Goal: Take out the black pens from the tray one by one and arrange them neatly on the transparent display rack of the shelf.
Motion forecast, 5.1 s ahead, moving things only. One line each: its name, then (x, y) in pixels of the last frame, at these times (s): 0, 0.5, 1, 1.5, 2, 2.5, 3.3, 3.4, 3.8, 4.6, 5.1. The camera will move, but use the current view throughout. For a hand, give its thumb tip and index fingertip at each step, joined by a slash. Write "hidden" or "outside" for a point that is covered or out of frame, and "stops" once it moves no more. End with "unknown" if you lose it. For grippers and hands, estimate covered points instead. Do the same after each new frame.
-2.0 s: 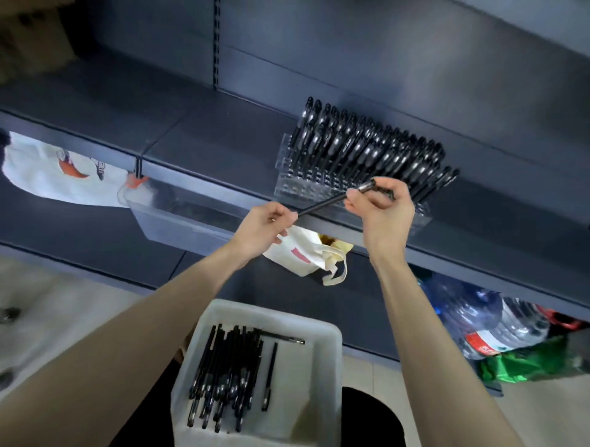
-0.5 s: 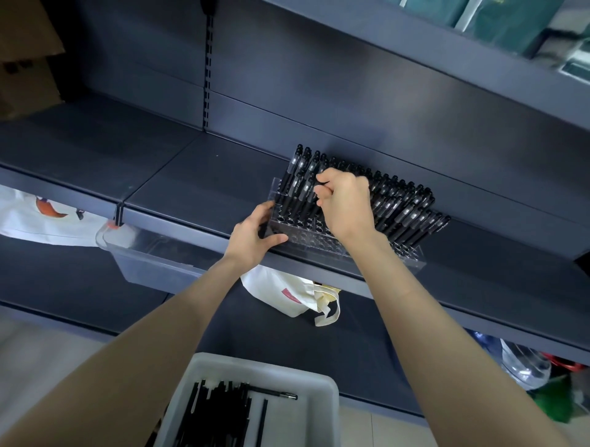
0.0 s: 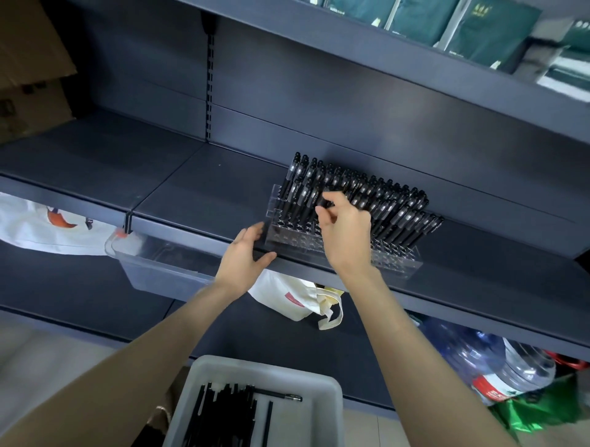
black pen: (267, 428) (267, 428) (267, 428) (251, 436) (261, 393) (323, 270) (331, 201) (326, 200) (317, 207) hidden hidden
left hand: (273, 253)/(261, 221) (230, 367)/(225, 344) (222, 430)/(210, 410) (223, 428)/(214, 414) (247, 372)/(243, 359) (287, 279)/(290, 282) (289, 236)/(275, 204) (289, 236)/(274, 204) (288, 236)/(273, 203) (223, 422)/(215, 400) (218, 432)/(210, 420)
right hand: (321, 204)/(322, 191) (284, 352)/(286, 340) outside/(267, 430) outside (276, 405)/(271, 395) (336, 262)/(353, 249) (340, 183)/(352, 170) (334, 185)/(343, 172) (326, 192)/(330, 180) (263, 423)/(268, 406) outside/(248, 446)

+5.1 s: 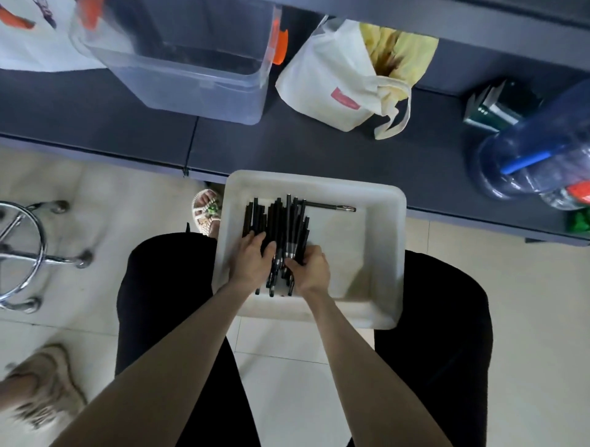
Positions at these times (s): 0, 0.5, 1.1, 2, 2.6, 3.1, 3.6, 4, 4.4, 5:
black pen: (301, 251) (312, 247) (410, 55) outside outside hidden hidden hidden hidden hidden
black pen: hidden hidden (316, 245) (316, 245) (316, 245) (316, 245) (316, 245) (302, 252) (302, 228) (399, 43)
left hand: (270, 240)/(261, 229) (281, 234)/(271, 223) (343, 67)/(342, 63) outside outside (276, 167)/(264, 132) (274, 238)/(261, 216) (274, 237)/(263, 225) (285, 220)/(276, 208) (338, 65)/(338, 72)
right hand: (288, 258)/(302, 249) (315, 237)/(309, 231) (444, 55)/(461, 20) outside outside (352, 135)/(355, 107) (302, 251)/(319, 234) (290, 255)/(300, 250) (310, 235)/(302, 228) (457, 20)/outside

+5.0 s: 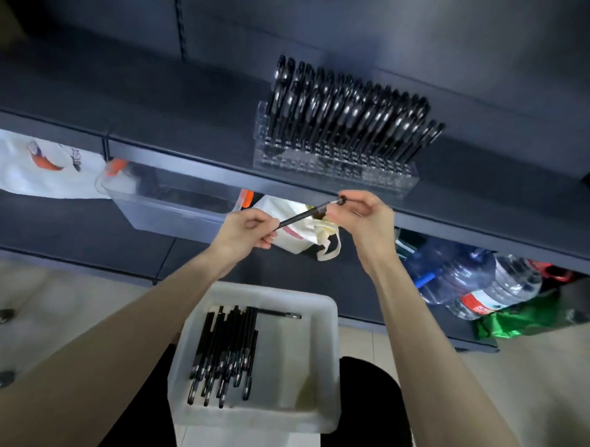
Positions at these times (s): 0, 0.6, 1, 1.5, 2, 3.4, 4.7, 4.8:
black pen: (307, 214) (346, 116) (335, 120) (329, 127) hidden hidden hidden hidden
black pen: hidden hidden hidden hidden hidden (255, 325) (361, 129) (366, 116)
left hand: (277, 221)/(277, 225) (284, 158)/(254, 124) (274, 156)/(253, 123) (273, 161)/(250, 132) (237, 270)/(231, 250) (232, 329)/(225, 318) (290, 159)/(253, 129) (292, 156)/(246, 119)
right hand: (328, 210)/(337, 197) (369, 87)/(378, 76) (345, 102)/(348, 92) (340, 108)/(344, 94) (296, 245)/(297, 235) (253, 358)/(253, 360) (383, 108)/(399, 95) (390, 91)/(404, 80)

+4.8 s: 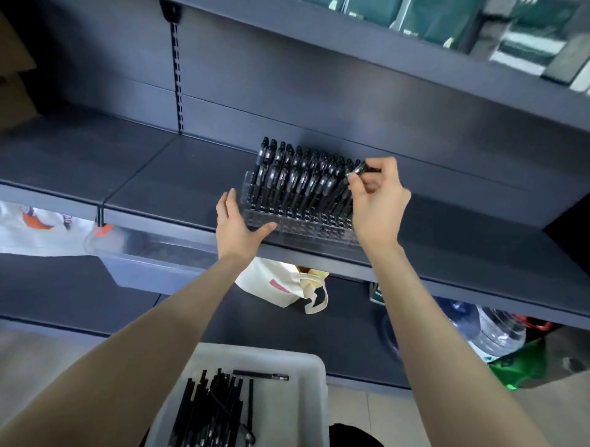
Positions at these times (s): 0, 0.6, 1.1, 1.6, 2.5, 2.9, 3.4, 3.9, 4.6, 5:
black pen: (336, 191) (320, 192) (317, 196) hidden hidden hidden hidden hidden hidden hidden
black pen: (232, 417) (232, 417) (232, 417) (232, 417) (236, 402) (251, 366) (326, 233) (341, 190) (328, 195) (324, 199)
left hand: (274, 221)/(233, 189) (265, 222)/(238, 195) (264, 223)/(236, 196) (228, 322)/(217, 299) (209, 427)/(198, 407) (229, 363)/(233, 358) (275, 243)/(260, 227) (273, 221)/(240, 193) (272, 220)/(240, 193) (255, 249)/(227, 220)
right hand: (354, 172)/(365, 164) (328, 180)/(332, 171) (324, 183)/(327, 173) (293, 283)/(296, 270) (248, 429)/(244, 418) (280, 362)/(277, 362) (347, 217)/(357, 214) (357, 170)/(363, 165) (337, 181)/(335, 176) (332, 205)/(333, 195)

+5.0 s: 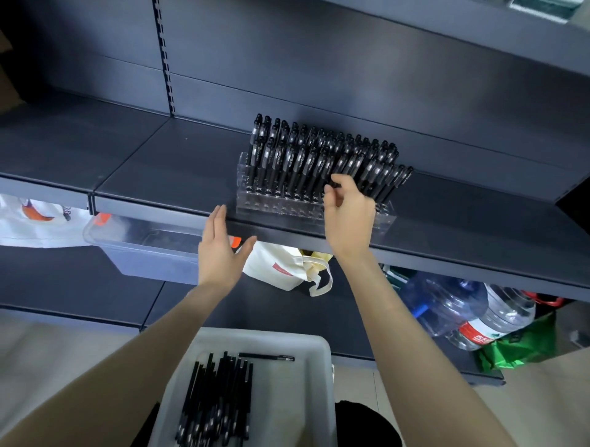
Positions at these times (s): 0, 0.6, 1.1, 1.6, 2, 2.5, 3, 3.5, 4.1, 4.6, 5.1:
black pen: hidden hidden (241, 398) (251, 390) (298, 295) (358, 174) (344, 173) (341, 174) (336, 175) hidden hidden
left hand: (252, 234)/(222, 204) (199, 406)/(172, 376) (204, 405)/(173, 382) (206, 401)/(180, 374) (261, 310)/(266, 306) (283, 206)/(237, 170) (271, 203)/(235, 174) (271, 204)/(235, 175) (272, 204)/(233, 172) (219, 308)/(197, 283) (198, 402)/(173, 373)
right hand: (331, 184)/(332, 173) (250, 389)/(258, 377) (235, 420)/(244, 411) (265, 397)/(263, 393) (314, 290)/(324, 278) (371, 158)/(386, 145) (348, 162)/(351, 149) (350, 158)/(351, 153) (349, 173)/(348, 151) (306, 257)/(306, 245) (228, 408)/(243, 392)

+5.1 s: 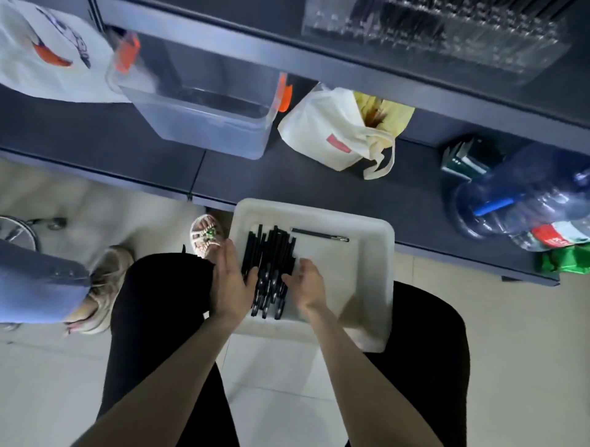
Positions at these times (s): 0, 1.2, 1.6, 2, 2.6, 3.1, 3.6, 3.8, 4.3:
black pen: hidden (370, 174) outside outside outside outside hidden hidden hidden
left hand: (254, 267)/(228, 239) (328, 179)/(329, 178) (402, 43)/outside (372, 18)/outside (360, 17)/outside (354, 25)/outside (265, 214)/(240, 185) (252, 259)/(230, 232) (246, 255)/(229, 232)
right hand: (282, 275)/(295, 263) (395, 173)/(406, 161) outside outside outside outside (357, 191)/(361, 174) (310, 258)/(312, 249) (278, 270)/(281, 269)

